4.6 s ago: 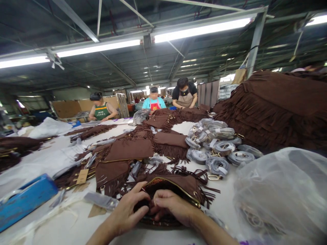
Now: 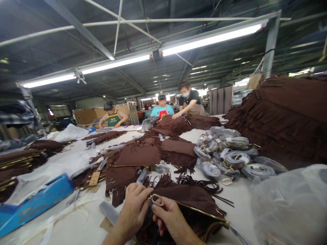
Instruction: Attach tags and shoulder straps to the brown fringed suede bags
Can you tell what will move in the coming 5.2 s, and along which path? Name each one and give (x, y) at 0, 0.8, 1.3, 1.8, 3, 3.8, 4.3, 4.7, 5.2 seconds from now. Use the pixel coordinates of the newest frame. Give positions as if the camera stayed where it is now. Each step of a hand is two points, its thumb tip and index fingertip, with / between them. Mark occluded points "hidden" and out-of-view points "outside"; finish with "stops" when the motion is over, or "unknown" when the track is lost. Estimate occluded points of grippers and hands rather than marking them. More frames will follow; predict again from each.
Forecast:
coiled strap in gray wrap: (147, 206) (146, 211) (146, 213) (149, 186) (137, 199) stops
left hand: (151, 199)/(155, 193) (147, 193)/(150, 198) (151, 198)/(154, 204) (153, 181)/(153, 190) (163, 212)/(164, 217) (159, 208)/(160, 202) (158, 210)/(160, 202) (160, 208)/(161, 202) (162, 203)/(162, 201)
right hand: (150, 203)/(155, 212) (150, 204)/(154, 209) (151, 204)/(154, 208) (165, 229)/(162, 229) (168, 187)/(165, 196) (161, 196)/(163, 207) (161, 200)/(162, 211) (162, 201)/(163, 213) (159, 201)/(160, 214)

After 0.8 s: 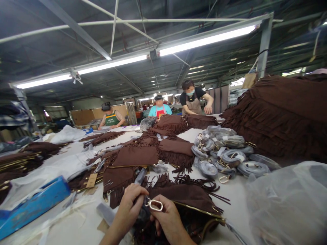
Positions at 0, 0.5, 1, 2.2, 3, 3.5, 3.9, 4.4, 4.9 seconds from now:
brown fringed suede bag: (184, 211) (184, 210) (184, 210) (176, 212) (180, 214) (181, 216) (181, 214) (180, 216) (179, 212)
coiled strap in gray wrap: (143, 212) (143, 214) (146, 186) (134, 200) (134, 200) (134, 200) (134, 200) (134, 200) (133, 209)
left hand: (145, 194)/(148, 199) (149, 199)/(152, 205) (150, 182)/(150, 190) (160, 212)/(162, 217) (157, 209)/(157, 203) (156, 210)/(158, 202) (157, 209)/(158, 202) (160, 204)/(159, 201) (126, 182)/(127, 180)
right hand: (147, 205)/(152, 209) (148, 205)/(151, 209) (163, 229)/(160, 229) (166, 187)/(163, 196) (159, 197)/(161, 207) (159, 201)/(160, 212) (159, 201)/(161, 213) (157, 202)/(158, 214) (135, 212)/(138, 188)

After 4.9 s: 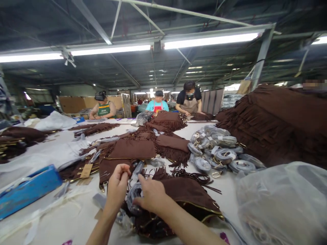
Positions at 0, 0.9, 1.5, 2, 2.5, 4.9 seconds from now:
brown fringed suede bag: (179, 203) (177, 195) (164, 191) (171, 192) (166, 195) (116, 154)
coiled strap in gray wrap: (134, 199) (164, 209) hidden hidden hidden hidden
left hand: (128, 173)/(129, 171) (154, 195)/(159, 199) (147, 208)/(149, 211) (145, 203)/(148, 208) (226, 224)/(230, 226) (108, 141)/(106, 142)
right hand: (136, 202)/(138, 180) (171, 207)/(168, 203) (182, 208)/(174, 203) (215, 207)/(199, 198) (225, 221)/(222, 218) unknown

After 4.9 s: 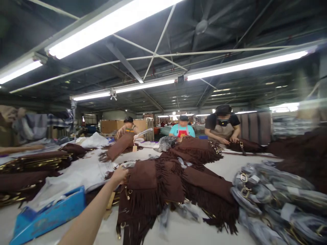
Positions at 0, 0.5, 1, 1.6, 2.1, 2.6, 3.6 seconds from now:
brown fringed suede bag: (139, 187) (137, 203) stops
brown fringed suede bag: (148, 172) (153, 180) outside (197, 242) outside outside outside
left hand: (132, 167)/(131, 168) (150, 176)/(153, 174) outside (162, 206)/(172, 209) outside outside (180, 221)/(180, 229)

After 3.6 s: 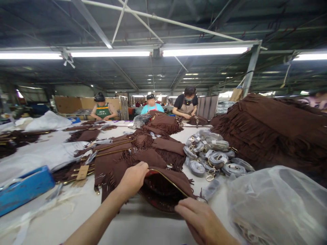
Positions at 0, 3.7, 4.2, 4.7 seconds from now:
brown fringed suede bag: (163, 187) (142, 189) stops
bundle of white plastic tag fasteners: hidden (117, 176) (104, 170) (96, 185)
left hand: (147, 170)/(146, 175) (113, 181)/(114, 186) (109, 170)/(104, 177) (99, 161)/(97, 164)

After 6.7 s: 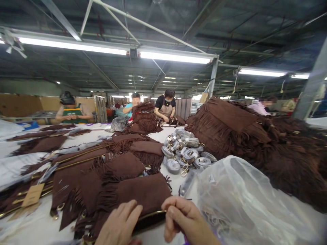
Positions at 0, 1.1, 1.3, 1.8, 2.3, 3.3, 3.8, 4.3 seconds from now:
brown fringed suede bag: (135, 197) (121, 195) (130, 188) (144, 169) (148, 173) (149, 180) (165, 169) (187, 161)
left hand: (137, 237)/(143, 215) (149, 207)/(158, 202) (150, 192)/(157, 187) (153, 197)/(160, 184) (162, 192)/(163, 185) (156, 188)/(159, 183) unknown
right hand: (168, 205)/(162, 209) (154, 200)/(158, 211) (157, 185)/(160, 195) (160, 183)/(161, 192) (168, 191)/(167, 199) (162, 191)/(160, 193) (157, 189)/(156, 191) (158, 194)/(156, 196)

